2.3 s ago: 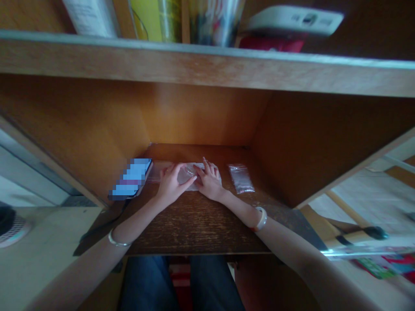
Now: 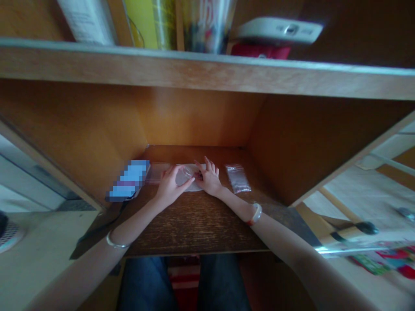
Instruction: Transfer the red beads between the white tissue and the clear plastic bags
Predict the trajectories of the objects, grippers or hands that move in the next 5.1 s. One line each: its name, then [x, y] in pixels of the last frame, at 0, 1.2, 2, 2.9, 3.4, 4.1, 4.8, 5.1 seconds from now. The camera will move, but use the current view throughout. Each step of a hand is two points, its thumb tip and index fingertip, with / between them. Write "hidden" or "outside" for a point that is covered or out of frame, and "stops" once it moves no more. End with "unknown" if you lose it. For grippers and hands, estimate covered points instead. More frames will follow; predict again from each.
left hand: [192, 178]/[186, 168] [191, 180]/[187, 169] [192, 180]/[187, 169] [191, 180]/[187, 168] [188, 177]/[182, 167] [183, 168]/[178, 169] stops
right hand: [194, 177]/[195, 162] [194, 169]/[192, 168] [200, 171]/[201, 169] [196, 168]/[196, 164] [191, 173]/[189, 175] [192, 171]/[191, 173] [196, 167]/[195, 170] [196, 167]/[195, 169]

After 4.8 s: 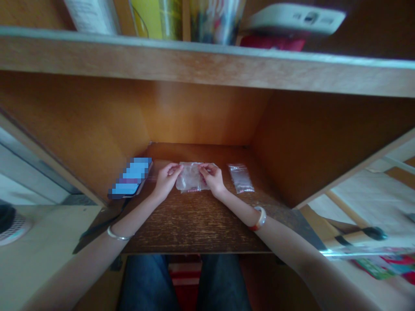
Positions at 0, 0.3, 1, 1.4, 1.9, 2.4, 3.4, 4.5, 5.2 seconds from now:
left hand: [185, 167]/[182, 168] [184, 167]/[183, 169] [187, 170]/[186, 171] [189, 172]/[188, 171] stops
right hand: [199, 166]/[198, 169] [199, 166]/[197, 168] [196, 168]/[195, 170] [194, 170]/[192, 171] [193, 171]/[192, 172] [192, 172]/[192, 172] [194, 168]/[193, 170] stops

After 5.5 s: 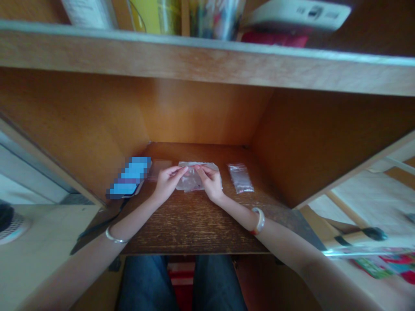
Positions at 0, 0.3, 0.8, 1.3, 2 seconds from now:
small clear plastic zip bag: [190, 178] [190, 177] [238, 184] [243, 180] [241, 180]
left hand: [187, 169]/[188, 171] [187, 167]/[188, 170] [231, 190]/[227, 177] [239, 194]/[235, 178] [174, 174]/[173, 173]
right hand: [197, 166]/[192, 170] [193, 171]/[190, 169] [241, 183]/[238, 173] [248, 181]/[247, 163] [206, 180]/[200, 173]

